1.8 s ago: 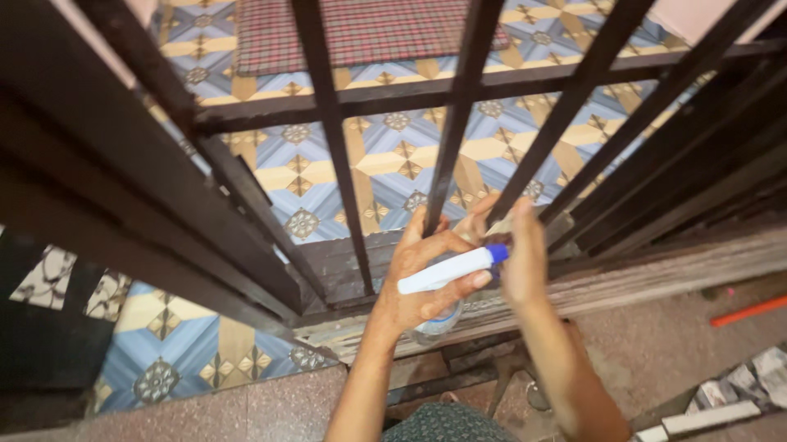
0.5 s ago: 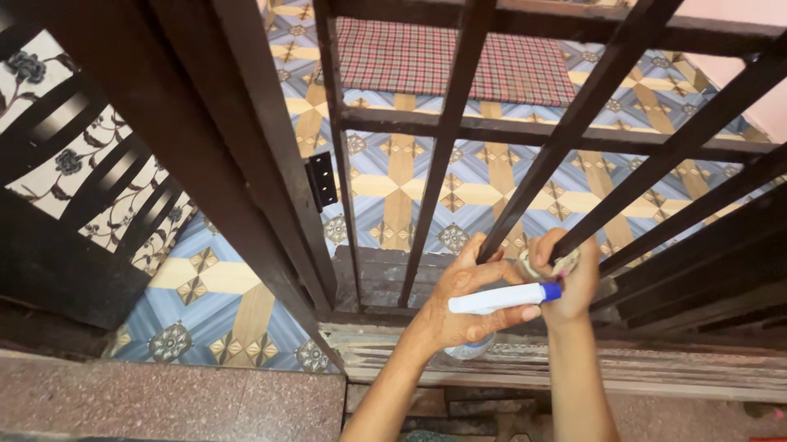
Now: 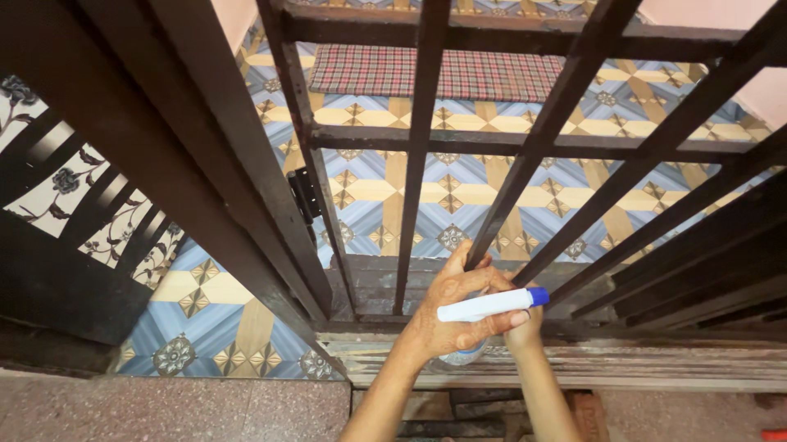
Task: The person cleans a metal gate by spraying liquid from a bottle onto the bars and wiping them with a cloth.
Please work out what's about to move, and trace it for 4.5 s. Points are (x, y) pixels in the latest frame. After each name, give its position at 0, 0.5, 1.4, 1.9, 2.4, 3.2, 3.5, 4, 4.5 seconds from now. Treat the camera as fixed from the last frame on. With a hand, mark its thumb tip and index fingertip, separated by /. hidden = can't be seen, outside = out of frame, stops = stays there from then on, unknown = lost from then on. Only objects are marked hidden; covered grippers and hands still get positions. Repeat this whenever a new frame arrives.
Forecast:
cream cloth with pink print: (530, 293) (523, 320) (619, 273) (618, 215) (603, 214) (557, 237) (572, 221) (532, 265) (518, 270)
right hand: (519, 286)/(508, 281) (552, 305)/(533, 279) (663, 295)/(635, 276) (588, 241)/(620, 228) (646, 250)/(596, 212) (569, 245)/(555, 218) (602, 209)/(578, 194) (555, 266)/(528, 258) (522, 296)/(508, 295)

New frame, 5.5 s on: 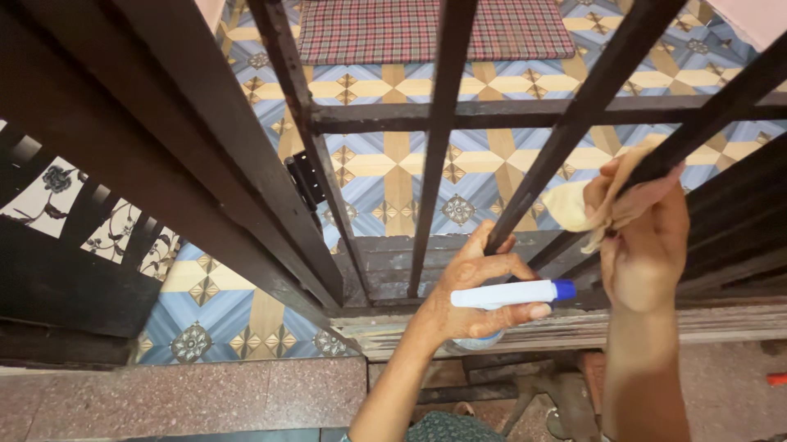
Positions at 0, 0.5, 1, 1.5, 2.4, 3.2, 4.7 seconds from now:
clear spray bottle with white and blue trigger head: (488, 314) (472, 309) (456, 309) (457, 316) (419, 353) (370, 300) (362, 285)
cream cloth with pink print: (603, 194) (553, 244) (587, 305) (555, 204) (507, 229) (498, 248) (515, 255)
left hand: (544, 319)/(530, 290) (527, 321)/(518, 289) (515, 327)/(509, 299) (513, 329)/(515, 292) (464, 348)/(449, 322) (346, 248)/(354, 193) (369, 252)/(357, 193)
right hand: (627, 195)/(616, 178) (567, 251)/(543, 250) (604, 321)/(590, 298) (559, 229)/(549, 248) (529, 223)/(507, 222) (507, 248)/(494, 244) (529, 260)/(516, 243)

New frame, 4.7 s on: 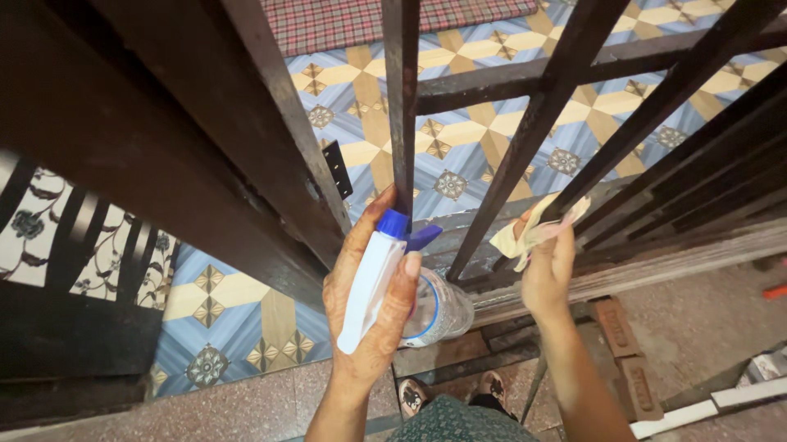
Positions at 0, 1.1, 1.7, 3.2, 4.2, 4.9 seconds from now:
clear spray bottle with white and blue trigger head: (408, 295) (422, 290) (420, 300) (435, 300) (424, 295) (404, 307)
cream cloth with pink print: (534, 230) (569, 160) (494, 226) (477, 238) (481, 231) (583, 264)
left hand: (412, 259)/(382, 199) (428, 251)/(400, 191) (435, 257)/(411, 194) (432, 258)/(395, 180) (433, 261)/(402, 190) (432, 269)/(398, 198)
right hand: (551, 232)/(532, 217) (543, 197)/(528, 190) (492, 232)/(476, 230) (464, 240)/(450, 240) (469, 235)/(458, 241) (579, 274)/(569, 247)

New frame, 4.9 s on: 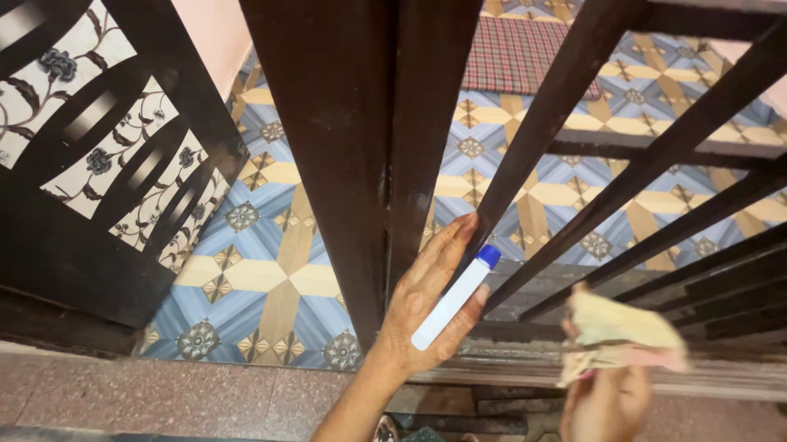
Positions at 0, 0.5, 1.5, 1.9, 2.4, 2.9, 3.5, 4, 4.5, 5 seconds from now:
clear spray bottle with white and blue trigger head: (448, 314) (402, 371) (430, 332) (438, 342) (435, 331) (428, 327) (435, 309) (438, 305) (419, 295) (421, 289)
cream cloth with pink print: (619, 336) (594, 240) (522, 225) hidden hidden hidden (486, 328) (474, 307) (469, 294) (472, 292)
left hand: (483, 288)/(470, 215) (419, 329)/(415, 266) (463, 300)/(468, 246) (482, 327)/(498, 273) (466, 322)/(494, 264) (458, 305)/(484, 252) (476, 297)/(485, 251) (465, 296)/(486, 246) (445, 277)/(462, 239) (452, 272)/(468, 233)
right hand: (612, 344)/(607, 316) (557, 261)/(540, 270) (492, 233)/(483, 223) (440, 286)/(451, 263) (400, 307)/(400, 284) (395, 319)/(403, 287) (497, 343)/(500, 321) (464, 335)/(473, 300) (465, 334)/(464, 287) (469, 336)/(465, 285)

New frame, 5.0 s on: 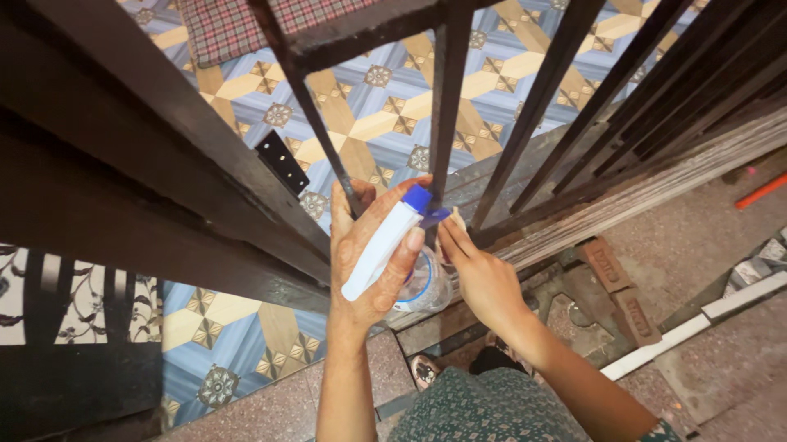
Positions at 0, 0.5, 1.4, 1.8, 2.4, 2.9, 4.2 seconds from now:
clear spray bottle with white and blue trigger head: (403, 268) (397, 267) (402, 273) (404, 277) (410, 274) (408, 267) (376, 272)
cream cloth with pink print: (453, 227) (511, 239) (476, 228) (476, 242) (483, 234) (479, 224) (471, 223)
left hand: (424, 236)/(419, 188) (407, 245)/(395, 194) (391, 257)/(368, 211) (395, 260)/(371, 217) (399, 265)/(372, 220) (399, 257)/(374, 214) (380, 243)/(362, 218)
right hand: (470, 267)/(444, 225) (537, 259)/(507, 223) (496, 263)/(471, 222) (503, 272)/(472, 224) (507, 266)/(479, 221) (487, 262)/(471, 222) (472, 261)/(462, 215)

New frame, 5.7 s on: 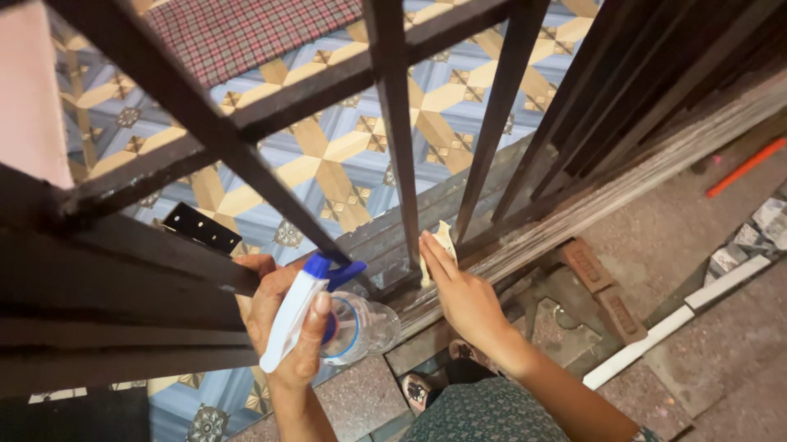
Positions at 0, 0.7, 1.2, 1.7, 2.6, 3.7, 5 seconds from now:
cream cloth with pink print: (437, 250) (491, 225) (470, 252) (467, 242) (462, 236) (464, 246) (460, 248)
left hand: (327, 296)/(308, 271) (301, 308)/(280, 282) (303, 319)/(283, 290) (302, 316)/(280, 286) (297, 314)/(278, 283) stops
right hand: (451, 288)/(425, 241) (511, 256)/(484, 212) (498, 283)/(463, 235) (491, 271)/(458, 228) (482, 268)/(451, 226) (493, 276)/(457, 231) (493, 280)/(455, 234)

